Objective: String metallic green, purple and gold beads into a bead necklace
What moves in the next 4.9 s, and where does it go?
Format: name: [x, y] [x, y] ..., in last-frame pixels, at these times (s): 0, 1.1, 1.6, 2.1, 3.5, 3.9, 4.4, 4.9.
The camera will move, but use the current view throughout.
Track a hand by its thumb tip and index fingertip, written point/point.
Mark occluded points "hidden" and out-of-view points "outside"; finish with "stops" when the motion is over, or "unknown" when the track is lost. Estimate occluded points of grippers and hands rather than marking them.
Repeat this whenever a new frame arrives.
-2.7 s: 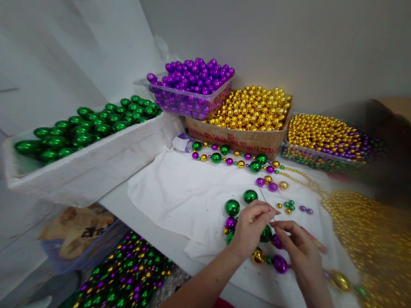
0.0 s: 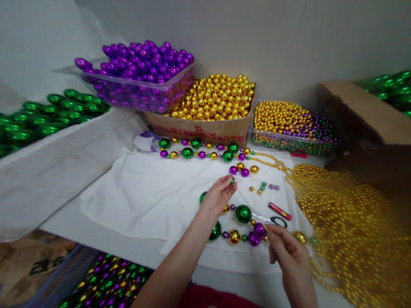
long beading needle: [248, 205] [240, 189] [253, 193] [274, 195] [243, 205] [246, 207] [248, 190] [285, 199]
small green bead: [232, 180] [247, 202] hidden hidden hidden hidden hidden hidden
medium gold bead: [254, 169] [254, 169] [254, 169] hidden [231, 184] [239, 197] [254, 234] [258, 257]
left hand: [231, 180]/[230, 177] [246, 193]/[245, 195] [254, 190]/[255, 192] [263, 171]/[261, 167] [226, 184]/[232, 176] [236, 196]/[244, 188] [251, 199]/[264, 201] [262, 193]/[267, 194]
right hand: [270, 233]/[264, 227] [255, 215]/[256, 210] [265, 211]/[260, 213] [281, 220]/[274, 209] [257, 231]/[251, 222] [252, 224]/[251, 220] [256, 222]/[254, 213] [283, 225]/[278, 220]

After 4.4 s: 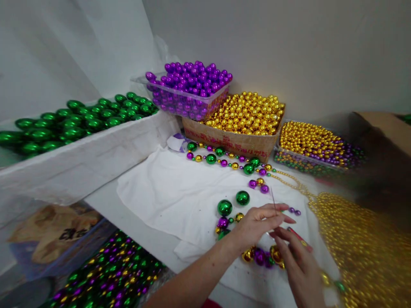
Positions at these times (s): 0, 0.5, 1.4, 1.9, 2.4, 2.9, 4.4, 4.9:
long beading needle: [274, 205] [312, 224] [276, 228] [264, 223] [266, 225] [264, 225] [323, 197] [338, 206]
small green bead: hidden hidden hidden [270, 276] [270, 276] [270, 276] [276, 238] [288, 248]
medium gold bead: [276, 253] [278, 279] [278, 279] [278, 279] [278, 279] [278, 279] [285, 236] [299, 249]
small purple bead: [292, 210] [292, 210] [258, 194] [251, 193] [252, 193] [254, 196] [298, 233] [310, 251]
left hand: [280, 215]/[293, 221] [285, 212]/[289, 215] [259, 195]/[261, 192] [251, 193]/[253, 192] [250, 193]/[253, 194] [253, 196]/[255, 197] unknown
right hand: [278, 241]/[275, 231] [308, 252]/[301, 246] [286, 254]/[275, 243] [281, 261]/[272, 253] [281, 261]/[272, 255] [279, 255]/[270, 249] [307, 229]/[300, 227] [314, 244]/[309, 240]

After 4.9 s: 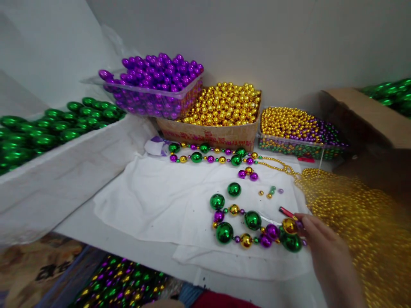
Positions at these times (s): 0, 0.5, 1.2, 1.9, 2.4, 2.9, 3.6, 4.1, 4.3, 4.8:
green, purple and gold bead strand: [247, 241] [268, 238] [251, 270] [254, 275] [261, 281] [257, 281] [256, 282] [238, 282] stops
long beading needle: [317, 180] [325, 198] [324, 185] [304, 194] [311, 174] [301, 160] [294, 187] [254, 196] [246, 208] [239, 223]
small green bead: [280, 228] [273, 222] [266, 215] [253, 228] [255, 224] hidden hidden [229, 223] stops
medium gold bead: [290, 226] [296, 231] [276, 214] [262, 229] [263, 224] [254, 223] [240, 226] stops
small purple bead: [299, 225] [317, 228] [289, 210] [270, 226] [273, 220] [255, 221] [249, 221] [243, 236] stops
large green bead: [217, 202] [217, 202] [217, 202] [217, 202] [217, 202] [217, 202] [217, 202] [221, 197] [220, 189] [219, 190]
right hand: [301, 218]/[297, 216] [316, 217]/[312, 213] [321, 203]/[321, 205] [294, 210]/[289, 207] [288, 204]/[283, 202] [278, 205]/[269, 206] [280, 206]/[275, 205] [259, 223]/[255, 211] [256, 236]/[250, 225] [252, 251]/[245, 240]

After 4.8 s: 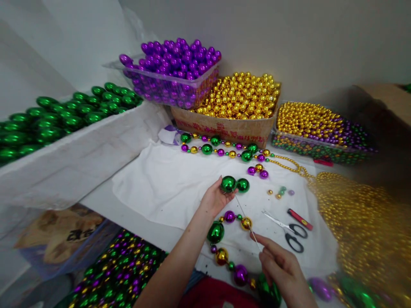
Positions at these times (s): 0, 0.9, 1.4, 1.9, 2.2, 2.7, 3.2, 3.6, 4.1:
long beading needle: [246, 219] [251, 214] [250, 219] [249, 218] [254, 215] [250, 208] [248, 206] [249, 201] [243, 202]
large green bead: [228, 184] [236, 188] [237, 189] [234, 188] [237, 189] [236, 192] [234, 193] [236, 194] [236, 196]
left hand: [223, 177]/[229, 181] [231, 180]/[238, 184] [229, 183]/[241, 181] [226, 182]/[237, 176] [229, 182]/[237, 182] [228, 185]/[239, 187] [228, 188]/[236, 189] stops
right hand: [258, 249]/[250, 236] [266, 241]/[257, 232] [260, 240]/[254, 233] [257, 241]/[252, 232] [264, 236]/[262, 230] [265, 228]/[255, 214] [260, 219]/[250, 209] [258, 213]/[248, 205] [251, 210]/[244, 202]

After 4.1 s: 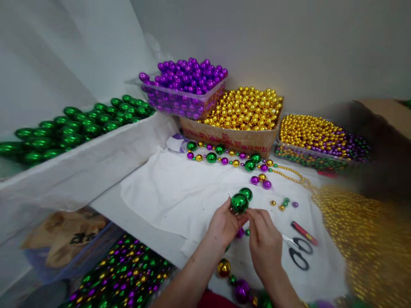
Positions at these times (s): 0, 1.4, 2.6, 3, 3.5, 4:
long beading needle: [246, 210] [297, 208] [261, 227] [260, 226] [259, 226] [257, 206]
large green bead: [239, 204] [274, 252] stops
small gold bead: [273, 203] hidden [241, 198] [242, 198] [240, 197] [270, 232]
left hand: [233, 197]/[240, 198] [276, 206]/[281, 207] [240, 198]/[241, 195] [240, 198]/[241, 195] [238, 197]/[238, 194] [264, 213]/[260, 213]
right hand: [254, 219]/[246, 210] [306, 242]/[297, 236] [281, 254]/[272, 246] [280, 254]/[272, 246] [276, 252]/[269, 245] [270, 237]/[265, 230]

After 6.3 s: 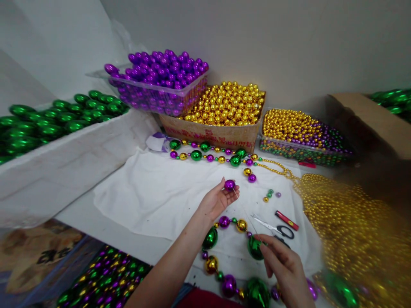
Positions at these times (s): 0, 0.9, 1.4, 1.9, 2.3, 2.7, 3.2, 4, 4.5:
green, purple and gold bead strand: [229, 286] [229, 286] [229, 286] [229, 286] [229, 286] [229, 286] [244, 286] [228, 285] [236, 281]
long beading needle: [248, 218] [245, 215] [242, 216] [256, 227] [243, 200] [252, 199] hidden hidden [307, 215]
large green bead: [256, 247] [256, 247] [256, 247] [256, 247] [256, 247] [256, 247] [261, 227] [237, 219] hidden
small gold bead: hidden hidden hidden hidden hidden hidden [272, 224] [248, 221] [251, 223]
medium purple bead: [230, 186] [233, 192] [231, 192] [252, 218] [256, 223] [267, 238] [284, 220] [258, 223] [258, 228]
left hand: [224, 179]/[234, 183] [228, 185]/[238, 183] [227, 186]/[237, 184] [248, 206]/[254, 207] [249, 202]/[255, 206] [259, 207]/[266, 203] [272, 247]/[270, 227] [242, 232]/[243, 218] [265, 206]/[265, 205]
right hand: [261, 244]/[253, 239] [257, 243]/[251, 236] [254, 243]/[248, 236] [252, 229]/[254, 229] [263, 230]/[261, 212] [269, 230]/[265, 232] [302, 215]/[301, 217] [347, 221]/[343, 228] [304, 232]/[295, 220]

